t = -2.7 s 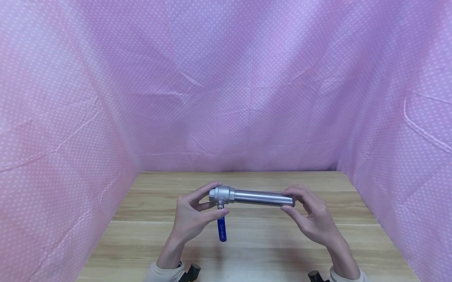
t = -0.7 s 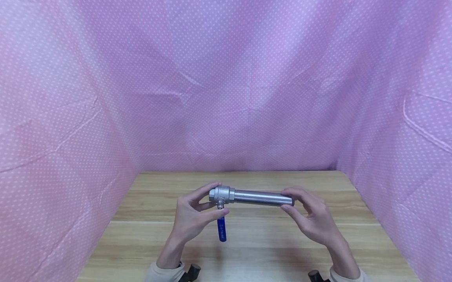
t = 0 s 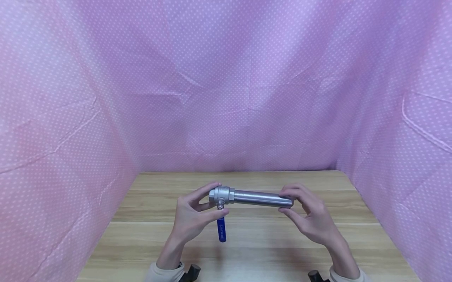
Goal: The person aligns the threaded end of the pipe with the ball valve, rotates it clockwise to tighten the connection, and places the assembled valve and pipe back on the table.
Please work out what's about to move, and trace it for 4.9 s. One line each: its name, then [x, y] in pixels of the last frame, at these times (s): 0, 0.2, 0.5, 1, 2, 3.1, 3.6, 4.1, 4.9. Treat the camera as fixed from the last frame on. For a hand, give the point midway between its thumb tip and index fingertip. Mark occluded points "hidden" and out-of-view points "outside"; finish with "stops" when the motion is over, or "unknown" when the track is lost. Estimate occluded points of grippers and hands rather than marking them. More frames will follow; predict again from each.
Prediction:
steel ball valve with blue handle: [222, 196] [222, 197] [222, 196] [222, 196] [222, 196] [222, 196] [222, 196] [224, 196] [225, 206]
threaded steel pipe: [263, 199] [264, 199] [263, 199] [263, 199] [263, 198] [263, 199] [263, 199] [262, 198] [256, 206]
right hand: [280, 205] [281, 206] [280, 206] [279, 205] [278, 203] [281, 205] [280, 205] [277, 204] [268, 211]

